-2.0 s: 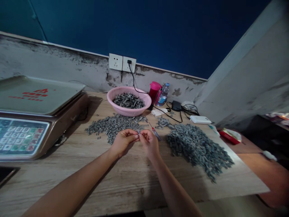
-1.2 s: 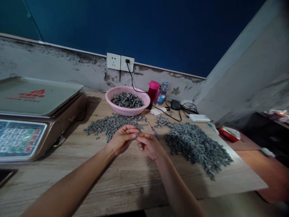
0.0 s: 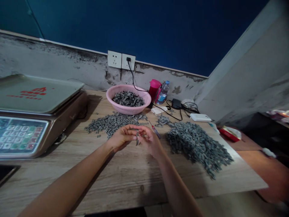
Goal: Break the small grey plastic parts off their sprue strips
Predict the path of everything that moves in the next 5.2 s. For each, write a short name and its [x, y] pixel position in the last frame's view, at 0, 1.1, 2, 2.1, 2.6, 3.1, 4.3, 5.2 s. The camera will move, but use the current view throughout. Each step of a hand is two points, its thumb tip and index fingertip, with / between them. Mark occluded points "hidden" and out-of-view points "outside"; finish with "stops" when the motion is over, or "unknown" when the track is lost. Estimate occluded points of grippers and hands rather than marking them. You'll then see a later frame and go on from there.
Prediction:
small grey plastic piece: [137, 139] [138, 131] [139, 136] [139, 136] [138, 135] [138, 132] [140, 134] [140, 136]
left hand: [138, 138]/[138, 128] [138, 133]/[140, 131] [140, 137]/[142, 135] [140, 137]/[143, 135] [139, 138]/[140, 136] [138, 132]/[135, 131] [138, 137]/[139, 133] [138, 137]/[141, 133]
right hand: [137, 136]/[138, 129] [143, 132]/[142, 129] [143, 137]/[145, 136] [143, 138]/[145, 136] [139, 136]/[142, 134] [142, 133]/[140, 133] [142, 137]/[140, 131] [142, 138]/[139, 131]

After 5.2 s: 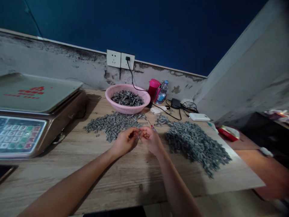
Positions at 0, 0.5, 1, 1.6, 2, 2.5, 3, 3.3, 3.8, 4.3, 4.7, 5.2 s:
small grey plastic piece: [139, 135] [139, 135] [138, 135] [137, 134] [137, 136] [138, 136] [145, 134] [161, 137] [173, 138] [184, 139] hidden hidden
left hand: [137, 136]/[140, 133] [137, 137]/[140, 133] [137, 137]/[141, 132] [137, 134]/[137, 131] [138, 138]/[141, 136] [137, 137]/[140, 135] [132, 131]/[134, 131] [136, 135]/[139, 130] [143, 146]/[144, 145] [128, 127]/[130, 127] [132, 135]/[134, 135] [130, 133]/[131, 131]
right hand: [141, 138]/[139, 130] [141, 138]/[139, 131] [140, 139]/[139, 131] [138, 136]/[139, 128] [141, 137]/[140, 130] [141, 135]/[141, 130] [147, 133]/[147, 132] [165, 138]/[165, 136] [145, 145]/[147, 142] [186, 139]/[182, 136] [162, 128]/[158, 126] [156, 121]/[155, 123]

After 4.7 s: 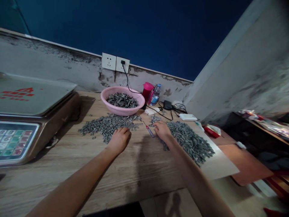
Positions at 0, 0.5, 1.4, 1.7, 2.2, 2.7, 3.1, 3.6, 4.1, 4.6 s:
small grey plastic piece: hidden [150, 122] [133, 133] [132, 133] [132, 130] [134, 133] [134, 136] [133, 133] stops
left hand: [129, 136]/[130, 135] [127, 134]/[128, 132] [125, 126]/[125, 124] [132, 128]/[130, 127] [132, 130]/[129, 130] [135, 134]/[133, 130] [134, 137]/[134, 128] [133, 135]/[132, 124] [135, 134]/[133, 129] [134, 133]/[131, 127]
right hand: [156, 128]/[153, 126] [150, 121]/[150, 123] [134, 128]/[135, 128] [132, 130]/[132, 130] [133, 129]/[135, 127] [135, 133]/[135, 130] [136, 136]/[135, 131] [133, 134]/[132, 126] [135, 132]/[136, 131] [135, 133]/[135, 127]

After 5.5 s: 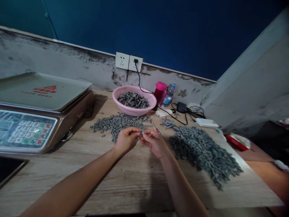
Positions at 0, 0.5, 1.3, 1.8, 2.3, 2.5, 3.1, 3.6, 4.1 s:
left hand: [143, 134]/[141, 131] [143, 135]/[141, 134] [144, 138]/[142, 130] [144, 140]/[144, 129] [141, 135]/[142, 133] [144, 137]/[143, 133] [145, 142]/[144, 138] [143, 139]/[143, 138] [141, 137]/[142, 136]
right hand: [144, 135]/[144, 134] [144, 134]/[145, 134] [144, 138]/[145, 135] [142, 137]/[142, 137] [146, 133]/[146, 133] [146, 135]/[145, 133] [145, 139]/[146, 140] [143, 137]/[146, 136] [143, 136]/[145, 137]

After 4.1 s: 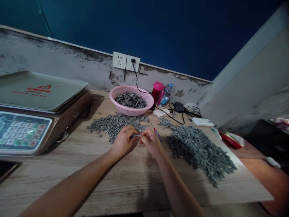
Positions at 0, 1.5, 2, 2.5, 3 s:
right hand: [140, 136]/[142, 136] [142, 137]/[140, 132] [142, 137]/[141, 131] [139, 138]/[139, 131] [140, 136]/[141, 128]

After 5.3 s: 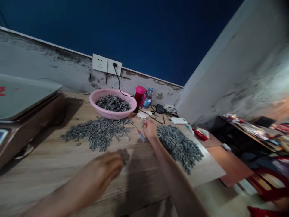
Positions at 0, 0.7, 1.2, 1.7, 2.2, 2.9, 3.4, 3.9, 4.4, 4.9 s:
small grey plastic piece: [144, 124] [129, 135] [126, 136] [126, 138] [126, 135] [123, 136] [123, 138] [123, 136] [122, 140] [125, 138]
left hand: [116, 164]/[121, 161] [117, 140]/[118, 141] [117, 142]/[119, 141] [120, 141]/[122, 141] [121, 133]/[120, 134] [121, 135]/[119, 134] [122, 137]/[120, 131] [124, 139]/[123, 130] [122, 140]/[125, 139] [127, 141]/[126, 137]
right hand: [144, 126]/[142, 123] [129, 135]/[133, 135] [127, 137]/[130, 137] [127, 138]/[130, 137] [129, 135]/[131, 134] [124, 136]/[124, 138] [124, 138]/[125, 138] [124, 139]/[125, 133] [125, 139]/[126, 140] [127, 139]/[127, 137]

